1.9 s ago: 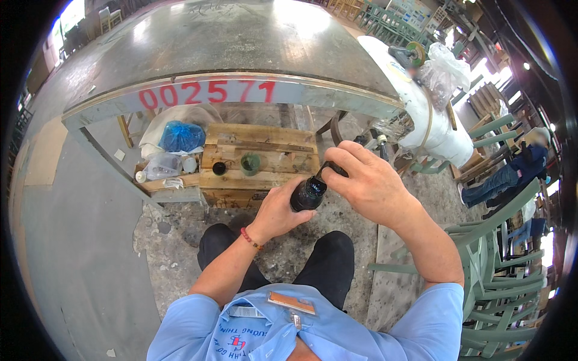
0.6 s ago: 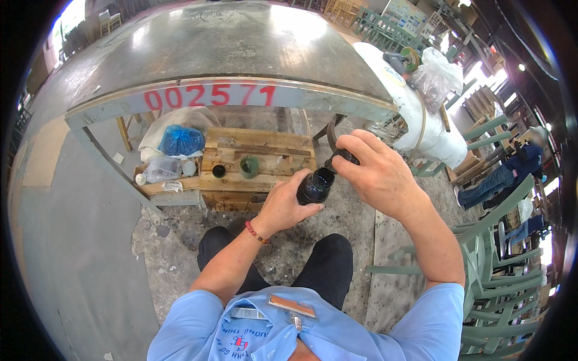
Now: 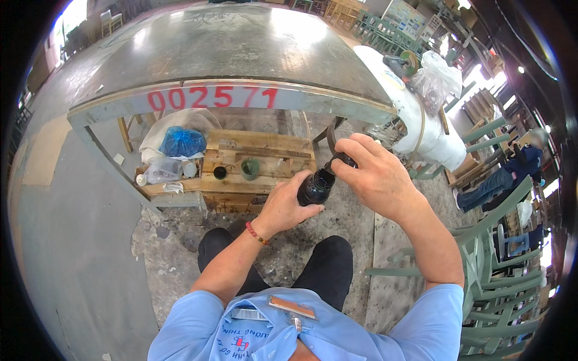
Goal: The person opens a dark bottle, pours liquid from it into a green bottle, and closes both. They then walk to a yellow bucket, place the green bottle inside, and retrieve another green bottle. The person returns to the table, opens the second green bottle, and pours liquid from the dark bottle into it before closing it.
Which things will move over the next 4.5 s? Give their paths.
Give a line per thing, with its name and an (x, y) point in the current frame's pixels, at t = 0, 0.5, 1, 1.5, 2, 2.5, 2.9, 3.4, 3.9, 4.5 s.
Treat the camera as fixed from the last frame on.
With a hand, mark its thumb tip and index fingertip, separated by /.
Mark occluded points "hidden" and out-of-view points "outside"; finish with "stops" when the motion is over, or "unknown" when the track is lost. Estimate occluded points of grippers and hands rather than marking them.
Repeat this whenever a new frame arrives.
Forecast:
dark plastic bottle with white label: (315, 188) (316, 188) (316, 188) (306, 193) (300, 182) (294, 149) (300, 147) (302, 150) (291, 161) (291, 161)
black-stained plastic cup: (341, 162) (341, 161) (341, 162) (336, 172) (345, 174) (336, 215) (332, 213) (331, 212) (259, 206) (158, 196)
left hand: (321, 208)/(312, 171) (321, 210)/(312, 172) (321, 210)/(312, 173) (312, 212)/(301, 177) (307, 199)/(293, 167) (306, 162)/(293, 140) (308, 161)/(294, 136) (303, 167)/(286, 139) (262, 228)/(250, 203) (172, 195)/(157, 189)
right hand: (350, 177)/(345, 167) (350, 177)/(345, 168) (352, 176)/(342, 165) (346, 186)/(339, 160) (336, 185)/(346, 166) (332, 221)/(340, 210) (326, 222)/(337, 207) (323, 221)/(335, 203) (259, 221)/(264, 197) (245, 108)/(253, 83)

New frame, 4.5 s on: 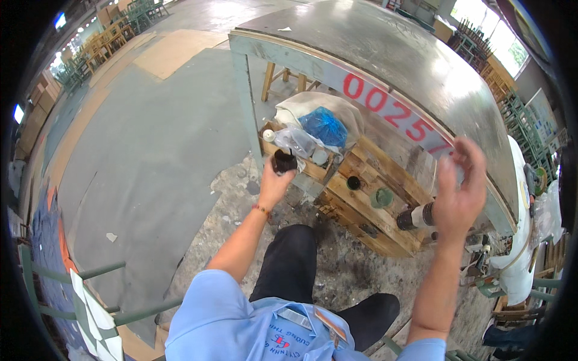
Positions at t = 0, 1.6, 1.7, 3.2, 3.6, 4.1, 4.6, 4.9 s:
dark plastic bottle with white label: (417, 217) (417, 217) (417, 217) (435, 213) stops
black-stained plastic cup: (284, 162) (275, 129) stops
green bottle cap: hidden hidden hidden (464, 217) (453, 208) stops
left hand: (297, 170)/(284, 155) (310, 152)/(295, 137) (319, 159)/(306, 143) (429, 228)/(431, 178) (436, 225)/(432, 176) stops
right hand: (438, 159)/(454, 140) (426, 104)/(432, 101) (427, 103)/(433, 101) (457, 222)/(466, 210) (452, 213)/(455, 197) (449, 212)/(453, 201) (446, 212)/(449, 194) (447, 212)/(453, 203)

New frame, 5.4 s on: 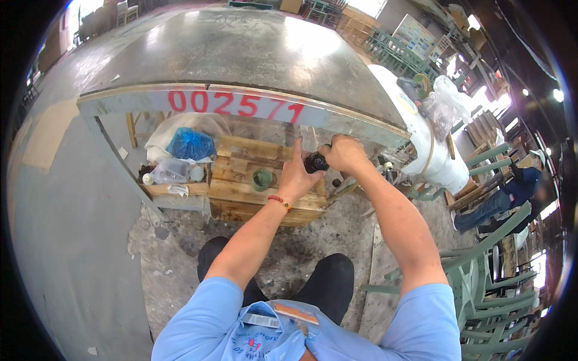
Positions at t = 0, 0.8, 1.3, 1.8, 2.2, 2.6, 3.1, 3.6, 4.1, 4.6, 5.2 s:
dark plastic bottle with white label: (314, 163) (307, 172) (307, 172) (307, 172) (307, 172) (307, 172) (303, 175) (238, 261) hidden hidden hidden
green bottle cap: hidden hidden (323, 154) (328, 151) (328, 151) (328, 151) (324, 159) (252, 203) hidden hidden hidden
left hand: (324, 173)/(298, 136) (283, 128)/(283, 127) (269, 168)/(277, 136) (288, 159)/(283, 124) (295, 159)/(293, 138) (296, 189)/(273, 167) (311, 190)/(291, 165) (252, 288)/(225, 247) unknown
right hand: (322, 149)/(336, 149) (317, 147)/(331, 149) (327, 143)/(343, 147) (341, 98)/(344, 90) (338, 104)/(341, 90) (377, 208)/(375, 198) (362, 354)/(361, 352) (352, 323)/(355, 327) (234, 286)/(238, 284) (90, 206)/(97, 214) (63, 94)/(65, 99)

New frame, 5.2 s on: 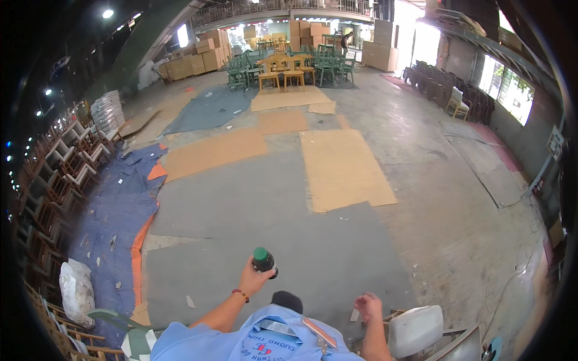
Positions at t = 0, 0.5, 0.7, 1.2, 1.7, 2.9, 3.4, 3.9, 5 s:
dark plastic bottle with white label: (265, 264) (386, 195) (419, 187) (485, 200) (518, 233) hidden hidden hidden hidden
green bottle cap: (260, 254) (392, 184) (428, 176) (494, 190) (525, 227) hidden hidden hidden hidden
left hand: (275, 271)/(263, 256) (385, 208)/(378, 194) (417, 200)/(415, 190) (481, 208)/(481, 200) (513, 239)/(515, 235) unknown
right hand: (364, 296)/(362, 293) (426, 306)/(426, 306) (400, 318)/(397, 317) (461, 284)/(457, 285) (481, 309)/(478, 310) unknown

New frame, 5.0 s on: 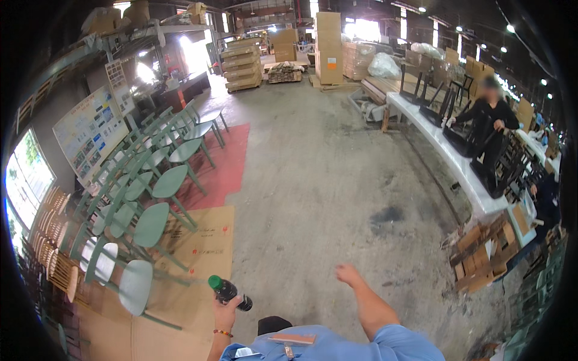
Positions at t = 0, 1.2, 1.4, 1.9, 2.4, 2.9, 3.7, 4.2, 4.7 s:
dark plastic bottle with white label: (229, 293) (239, 130) (236, 125) (237, 101) (231, 91) (222, 88) (203, 91) (186, 94) (169, 97)
green bottle cap: (215, 282) (233, 126) (231, 122) (235, 100) (228, 90) (220, 87) (201, 91) (184, 93) (167, 96)
left hand: (241, 298)/(229, 288) (244, 131)/(239, 129) (241, 125)/(236, 125) (241, 101)/(237, 101) (234, 91)/(232, 91) (225, 86)/(221, 89) (206, 89)/(203, 92) (188, 92)/(185, 95) (171, 95)/(168, 98)
right hand: (341, 274)/(339, 271) (278, 134)/(279, 137) (266, 119)/(268, 120) (290, 142)/(290, 143) (260, 92)/(261, 94) (264, 103)/(266, 103) (211, 88)/(210, 89) (216, 98)/(217, 98) (183, 99)/(183, 101)

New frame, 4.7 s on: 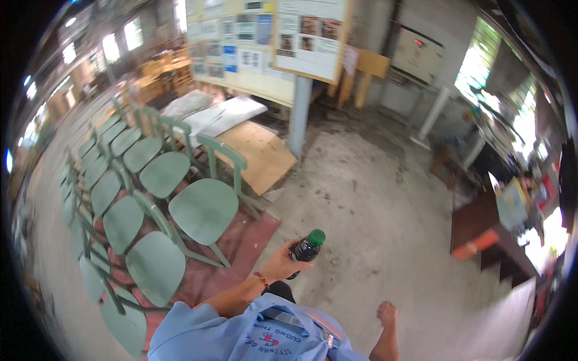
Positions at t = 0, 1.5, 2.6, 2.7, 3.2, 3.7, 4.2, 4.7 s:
dark plastic bottle with white label: (305, 250) (342, 106) (314, 77) (310, 73) (284, 65) (274, 75) (280, 79) (283, 83)
green bottle cap: (317, 236) (343, 101) (313, 74) (309, 70) (283, 63) (272, 73) (279, 79) (284, 83)
left hand: (310, 266)/(305, 243) (349, 108)/(339, 106) (309, 88)/(300, 89) (298, 89)/(290, 92) (303, 104)/(302, 111) (311, 94)/(310, 100) stops
right hand: (380, 304)/(377, 303) (354, 103)/(352, 106) (315, 77)/(313, 77) (309, 73)/(308, 72) (283, 66)/(282, 65) (275, 74)/(272, 75) (282, 79)/(277, 79) (285, 82)/(280, 84)

